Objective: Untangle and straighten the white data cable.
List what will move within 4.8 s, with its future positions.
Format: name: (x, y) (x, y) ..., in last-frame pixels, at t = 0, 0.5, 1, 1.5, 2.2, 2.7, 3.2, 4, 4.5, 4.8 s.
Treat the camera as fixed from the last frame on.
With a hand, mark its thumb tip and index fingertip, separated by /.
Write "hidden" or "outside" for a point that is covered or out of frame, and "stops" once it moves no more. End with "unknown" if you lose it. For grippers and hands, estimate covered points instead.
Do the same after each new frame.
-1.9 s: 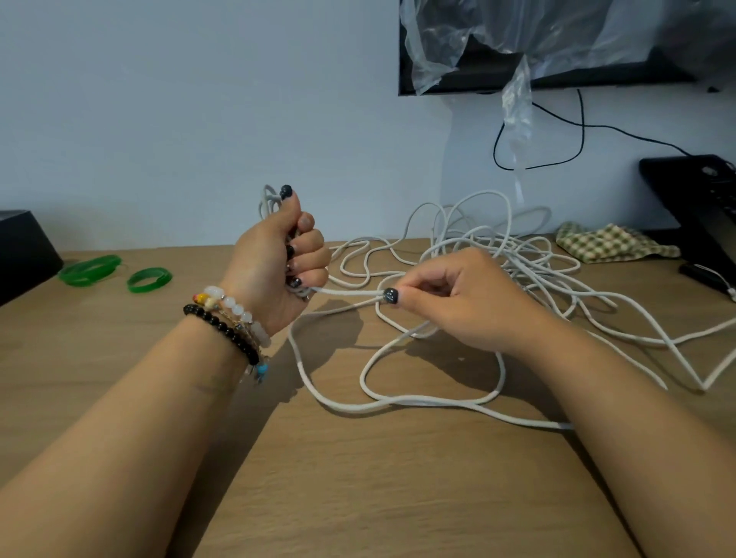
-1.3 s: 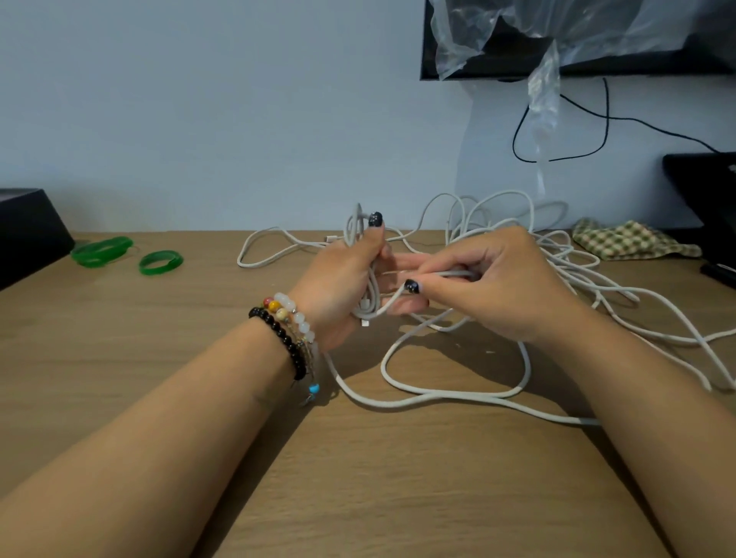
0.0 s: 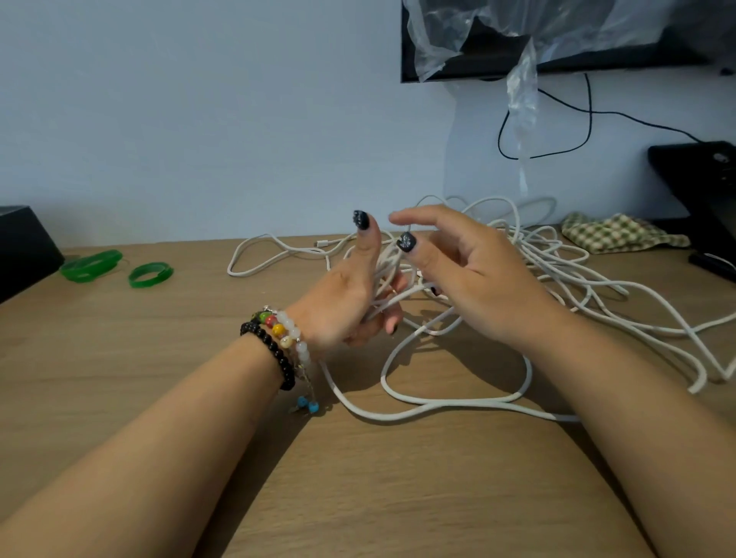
tangled white data cable: (515, 244) (529, 249) (518, 248) (464, 309) (531, 252) (517, 255) (507, 259) (506, 269) (509, 273) (543, 265)
left hand: (373, 219)/(399, 307) (393, 246)/(407, 256) (395, 280)/(406, 307) (332, 226)/(337, 228) (365, 210)/(384, 271) (381, 226)/(379, 263) (299, 194)/(332, 217) (299, 192)/(314, 215) (343, 221)/(349, 243) (306, 197)/(307, 220)
right hand: (404, 240)/(388, 219) (415, 243)/(405, 250) (403, 263)/(397, 270) (426, 234)/(419, 240) (413, 249)/(407, 257) (393, 266)/(387, 269) (390, 274)/(381, 297) (370, 306)/(385, 341) (369, 298)/(378, 315) (395, 263)/(408, 276)

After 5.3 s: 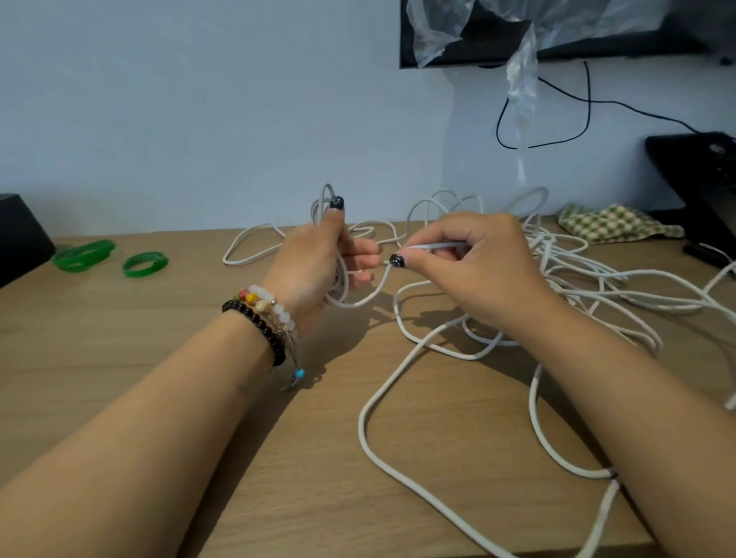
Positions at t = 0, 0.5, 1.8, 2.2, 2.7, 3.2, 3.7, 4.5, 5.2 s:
tangled white data cable: (541, 259) (539, 263) (461, 277) (453, 272) (427, 270) (416, 271) (416, 270) (427, 265) (424, 261)
left hand: (341, 205)/(355, 238) (380, 223)/(402, 276) (384, 239)/(378, 277) (290, 182)/(300, 208) (271, 192)/(279, 215) (383, 259)/(372, 267) (388, 260)/(382, 255) (412, 270)/(424, 242) (369, 250)/(367, 250)
right hand: (398, 253)/(399, 254) (388, 256)/(386, 257) (419, 222)/(441, 230) (436, 226)/(435, 234) (438, 282)/(437, 284) (433, 260)/(412, 260) (431, 252)/(419, 249) (444, 215)/(437, 206) (492, 185)/(489, 173)

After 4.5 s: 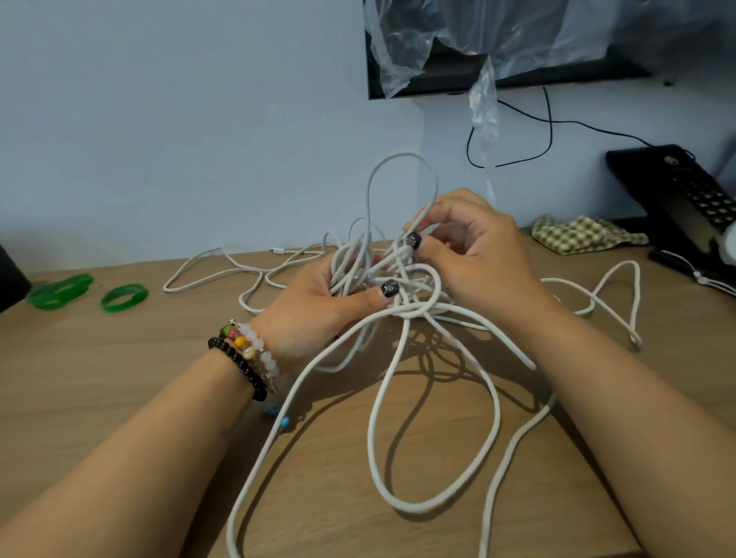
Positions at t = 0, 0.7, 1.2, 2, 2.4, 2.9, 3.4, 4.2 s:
tangled white data cable: (403, 288) (401, 282) (398, 287) (377, 298) (370, 294) (367, 293) (363, 292) (341, 274)
left hand: (389, 293)/(398, 266) (347, 274)/(345, 274) (372, 261)/(373, 258) (364, 267)/(357, 276) (361, 264)/(355, 266) (348, 258)/(342, 259) (323, 236)/(318, 234) (290, 210)/(295, 215)
right hand: (416, 239)/(408, 231) (460, 208)/(455, 197) (422, 220)/(422, 211) (392, 271)/(384, 236) (389, 260)/(368, 226) (395, 276)/(387, 282) (384, 293)/(394, 270) (369, 238)/(373, 229)

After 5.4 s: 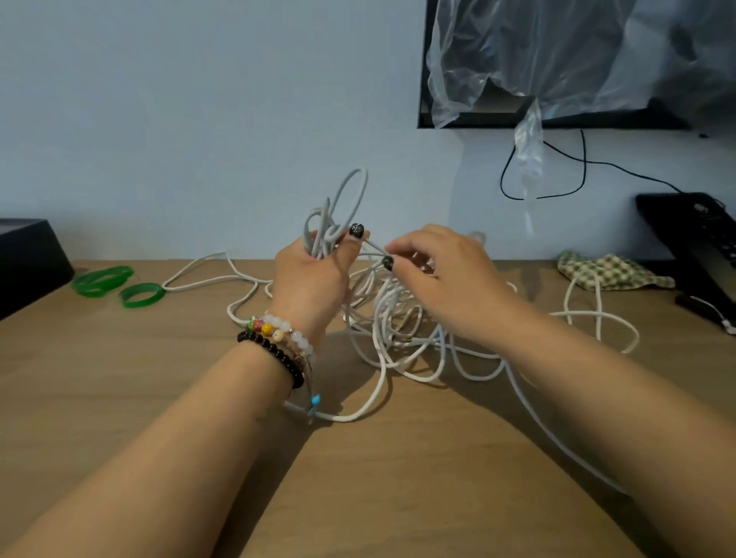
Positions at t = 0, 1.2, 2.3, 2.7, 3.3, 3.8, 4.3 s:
tangled white data cable: (389, 308) (383, 311) (421, 315) (433, 314) (443, 271) (449, 291) (448, 310)
left hand: (355, 236)/(354, 242) (389, 273)/(386, 278) (414, 292)/(416, 273) (430, 306)/(425, 308) (408, 269)/(411, 280) (364, 214)/(388, 235) (353, 212)/(358, 242)
right hand: (392, 253)/(381, 247) (407, 293)/(413, 294) (430, 277)/(428, 274) (432, 227)/(440, 225) (516, 68)/(500, 71) (472, 169)/(470, 171) (493, 268)/(477, 249)

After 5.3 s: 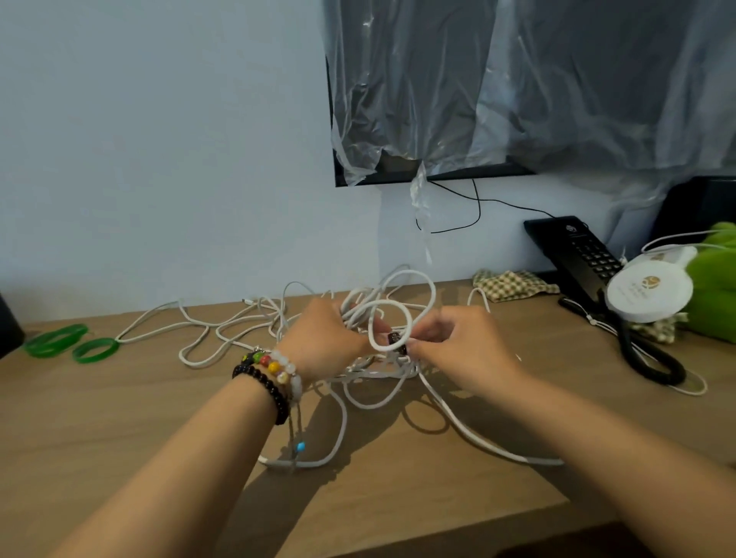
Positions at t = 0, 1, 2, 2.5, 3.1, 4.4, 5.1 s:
tangled white data cable: (379, 339) (382, 344) (378, 268) (365, 350) (361, 368) (360, 342) (336, 356)
left hand: (393, 338)/(387, 338) (383, 360)/(389, 362) (256, 193)/(244, 203) (352, 203)/(338, 224) (292, 174)/(277, 188) (343, 278)/(349, 281) (297, 193)/(304, 200)
right hand: (407, 347)/(406, 338) (406, 370)/(405, 390) (491, 222)/(495, 252) (357, 287)/(352, 265) (357, 324)/(348, 331) (351, 163)/(335, 183) (348, 319)/(354, 287)

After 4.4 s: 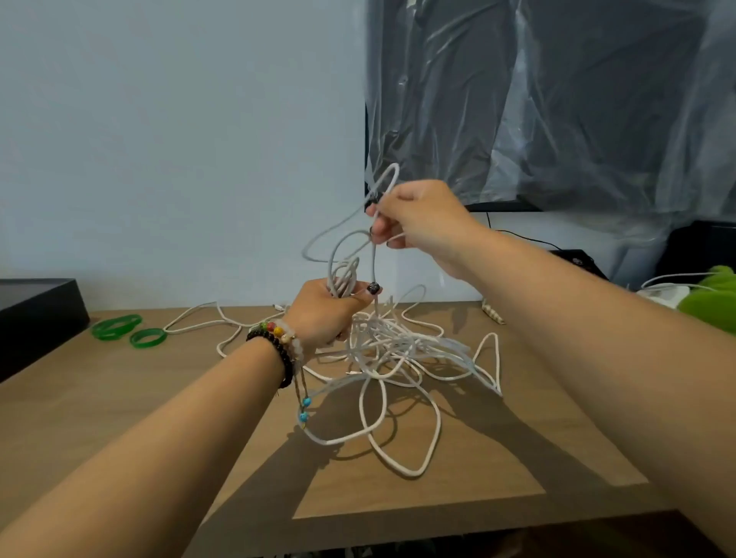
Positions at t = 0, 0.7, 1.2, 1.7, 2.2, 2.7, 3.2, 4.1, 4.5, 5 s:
tangled white data cable: (379, 345) (358, 356) (383, 361) (374, 335) (390, 328) (389, 310) (395, 310) (377, 315) (380, 323) (391, 335)
left hand: (368, 292)/(373, 295) (337, 221)/(342, 227) (321, 160)/(328, 168) (357, 263)/(355, 272) (368, 306)/(359, 311) (404, 291)/(393, 272) (398, 291)/(385, 300) (355, 268)/(365, 268) (308, 281)/(303, 291) (299, 300)/(276, 296)
right hand: (383, 203)/(370, 218) (370, 326)/(376, 300) (391, 326)/(380, 322) (404, 247)/(396, 264) (448, 197)/(445, 221) (419, 178)/(412, 206) (459, 184)/(453, 191) (510, 229)/(510, 235) (547, 172)/(543, 183) (477, 187)/(468, 194)

